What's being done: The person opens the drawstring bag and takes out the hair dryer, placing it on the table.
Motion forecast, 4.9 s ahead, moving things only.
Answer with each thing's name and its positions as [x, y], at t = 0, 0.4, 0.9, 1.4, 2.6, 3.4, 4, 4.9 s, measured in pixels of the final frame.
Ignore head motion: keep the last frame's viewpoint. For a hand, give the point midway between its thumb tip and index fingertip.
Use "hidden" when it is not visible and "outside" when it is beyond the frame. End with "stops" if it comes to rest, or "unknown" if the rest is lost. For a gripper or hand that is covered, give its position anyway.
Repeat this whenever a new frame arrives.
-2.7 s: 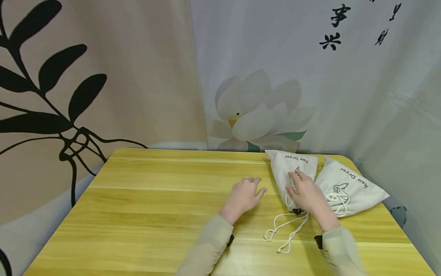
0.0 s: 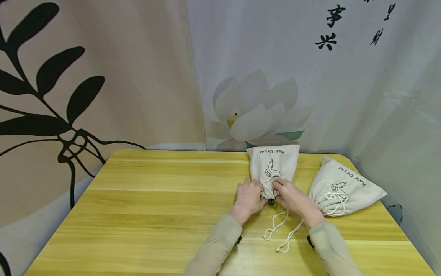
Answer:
beige drawstring bag: [271, 169] [267, 168] [258, 167] [249, 167] [240, 169] stops
left hand: [259, 194] [254, 196] [246, 197] [238, 194] [230, 194] [227, 195] [226, 196] [227, 191]
right hand: [272, 193] [266, 192] [258, 191] [251, 190] [242, 192] [240, 191] [241, 190] [246, 189]

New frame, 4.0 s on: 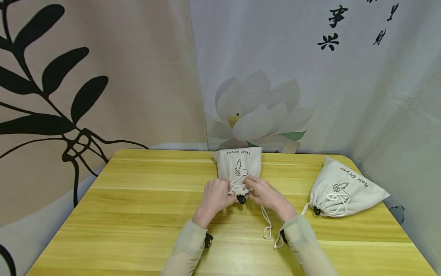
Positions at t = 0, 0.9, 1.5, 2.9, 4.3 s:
left hand: [227, 196] [229, 191] [228, 189] [226, 189] [219, 187]
right hand: [242, 190] [247, 189] [248, 188] [249, 188] [254, 188]

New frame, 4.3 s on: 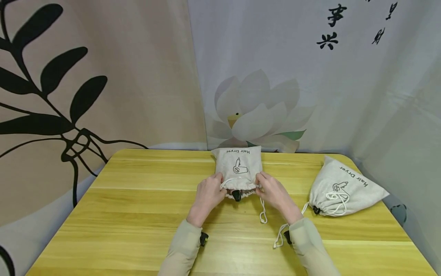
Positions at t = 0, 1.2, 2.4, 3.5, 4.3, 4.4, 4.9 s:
right hand: [253, 187] [255, 186] [258, 186] [250, 187] [226, 177] [226, 176] [226, 173]

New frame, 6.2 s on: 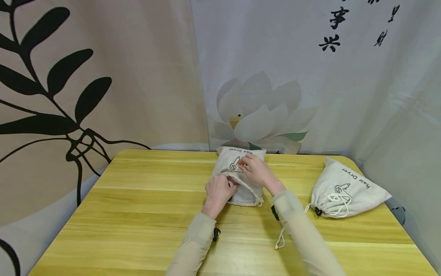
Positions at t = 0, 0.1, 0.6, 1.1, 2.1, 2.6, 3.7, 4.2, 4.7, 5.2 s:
beige drawstring bag: [240, 175] [240, 175] [238, 177] [239, 179] [239, 182] [240, 182] [241, 183] stops
pink hair dryer with black cord: [230, 183] [229, 183] [225, 184] [221, 185] [217, 187] [215, 188] [213, 189] stops
left hand: [228, 188] [227, 188] [221, 189] [217, 190] [212, 191] [210, 192] [209, 193] stops
right hand: [235, 166] [238, 165] [255, 161] [263, 162] [267, 167] [268, 167] [270, 166] [271, 166] stops

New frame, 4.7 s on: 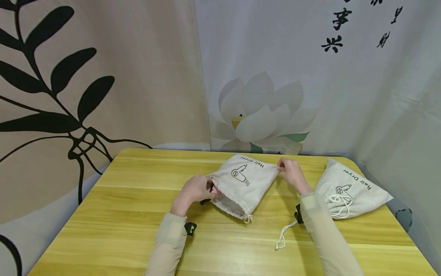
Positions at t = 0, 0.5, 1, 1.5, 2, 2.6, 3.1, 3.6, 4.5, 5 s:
right hand: [274, 168] [275, 168] [276, 169] [279, 170] [271, 167] [230, 158] [232, 161] [235, 160] [240, 159] [245, 158]

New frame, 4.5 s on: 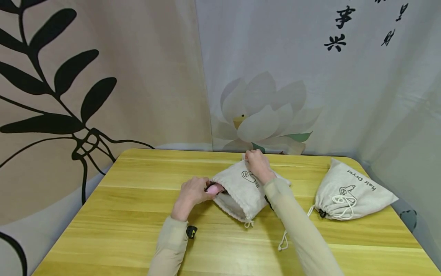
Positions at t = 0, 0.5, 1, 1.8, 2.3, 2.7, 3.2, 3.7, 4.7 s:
left hand: [209, 192] [208, 193] [207, 193] [203, 197] [204, 196] [206, 195] [209, 192] [209, 193] [200, 200]
right hand: [242, 159] [247, 158] [251, 159] [255, 159] [254, 159] [253, 165] [249, 175] stops

